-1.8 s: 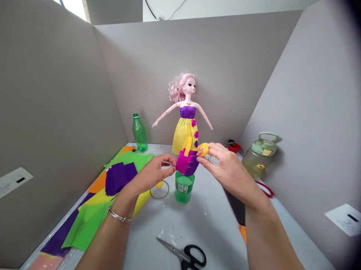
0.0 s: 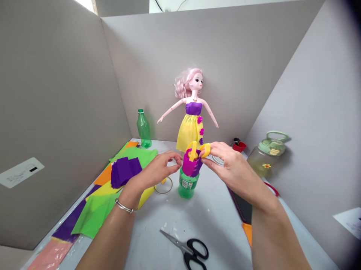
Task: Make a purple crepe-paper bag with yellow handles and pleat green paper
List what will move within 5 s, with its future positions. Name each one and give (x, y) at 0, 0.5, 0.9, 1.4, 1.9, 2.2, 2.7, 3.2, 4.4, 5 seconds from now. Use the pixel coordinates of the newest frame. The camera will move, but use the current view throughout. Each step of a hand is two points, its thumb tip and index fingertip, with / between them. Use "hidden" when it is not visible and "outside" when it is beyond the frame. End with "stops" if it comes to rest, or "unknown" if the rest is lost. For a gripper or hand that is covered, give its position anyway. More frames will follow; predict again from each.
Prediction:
purple crepe-paper bag with yellow handles: (192, 163) (191, 162) (192, 162) (192, 162) (192, 161) (189, 157) (192, 152) (186, 160) (190, 160) (190, 160)
green labeled bottle with yellow cap: (188, 181) (188, 181) (188, 181) (188, 181) (188, 181) (188, 181) (186, 177) (188, 190) (191, 188) (191, 188)
left hand: (180, 165)/(184, 167) (192, 175)/(193, 149) (192, 174)/(196, 151) (192, 182)/(197, 153) (191, 182)/(195, 152) (190, 179)/(193, 153) (187, 180)/(190, 152) (175, 162)/(200, 156) (199, 178)/(201, 166) (186, 166)/(201, 165)
right hand: (204, 159)/(199, 161) (205, 160)/(201, 154) (203, 167)/(197, 153) (198, 170)/(189, 161) (198, 171)/(188, 163) (196, 180)/(187, 166) (183, 186)/(179, 169) (184, 202)/(180, 179) (186, 197)/(183, 176) (186, 198)/(183, 176)

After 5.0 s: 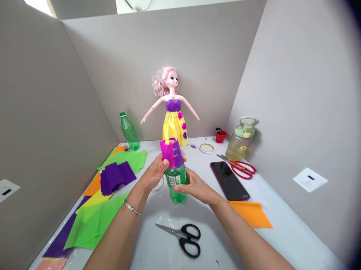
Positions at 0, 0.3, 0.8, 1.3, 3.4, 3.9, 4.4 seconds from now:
purple crepe-paper bag with yellow handles: (171, 154) (173, 154) (173, 154) (173, 160) (175, 166) stops
left hand: (167, 159)/(183, 157) (175, 162)/(183, 156) (178, 165)/(180, 149) (178, 172)/(180, 150) unknown
right hand: (173, 188)/(170, 170) (173, 187)/(171, 171) (172, 185)/(171, 167) (172, 186)/(170, 169) (181, 175)/(173, 165) (187, 170)/(172, 166) (186, 172)/(174, 166)

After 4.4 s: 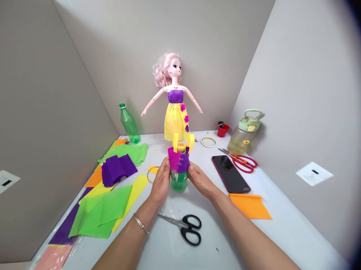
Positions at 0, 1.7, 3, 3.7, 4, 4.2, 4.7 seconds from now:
right hand: (188, 165)/(176, 159) (185, 163)/(179, 154) (181, 167)/(176, 155) (192, 156)/(177, 153) (192, 156)/(178, 155) (190, 158)/(178, 156) (176, 180)/(174, 162)

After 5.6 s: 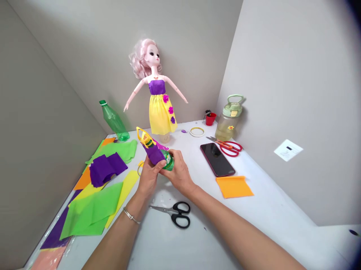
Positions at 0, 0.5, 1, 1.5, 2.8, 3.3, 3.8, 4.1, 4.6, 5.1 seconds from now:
purple crepe-paper bag with yellow handles: (153, 152) (151, 150) (156, 152) (157, 150) (156, 149) (161, 148) stops
green labeled bottle with yellow cap: (164, 157) (159, 163) (162, 167) (162, 167) (163, 164) stops
left hand: (166, 159)/(161, 151) (157, 159)/(155, 150) (161, 162)/(160, 154) (162, 158)/(161, 151) (169, 162)/(158, 147) (171, 162)/(158, 145) (172, 163)/(151, 144) (172, 163)/(161, 151) stops
right hand: (160, 167)/(166, 153) (169, 156)/(167, 150) (171, 155)/(166, 154) (171, 156)/(166, 156) (168, 154)/(168, 154) (173, 149)/(170, 152) (174, 148)/(165, 151) (171, 151)/(163, 151) stops

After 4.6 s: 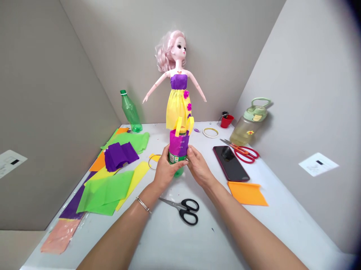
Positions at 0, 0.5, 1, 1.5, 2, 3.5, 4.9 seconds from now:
left hand: (188, 160)/(178, 147) (188, 161)/(177, 145) (188, 159)/(177, 145) (188, 160)/(177, 145) (186, 161)/(179, 146) (180, 114)/(178, 119) (170, 145)/(171, 132)
right hand: (189, 148)/(180, 146) (189, 148)/(180, 146) (185, 151)/(180, 147) (185, 151)/(181, 148) (183, 152)/(179, 147) (176, 165)/(176, 155) (176, 165)/(176, 155)

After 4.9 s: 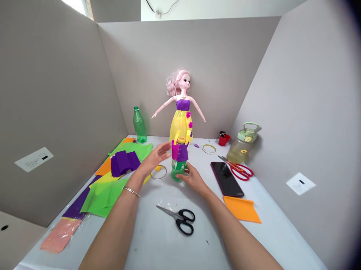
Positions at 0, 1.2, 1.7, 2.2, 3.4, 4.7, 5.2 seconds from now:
left hand: (173, 155)/(175, 144) (175, 130)/(176, 132) (171, 130)/(173, 132) (158, 128)/(170, 137) (165, 132)/(176, 133) (171, 166)/(175, 146) (130, 175)/(130, 173)
right hand: (176, 175)/(177, 165) (186, 136)/(184, 134) (184, 133)/(182, 135) (200, 128)/(194, 139) (194, 131)/(183, 134) (214, 124)/(206, 127) unknown

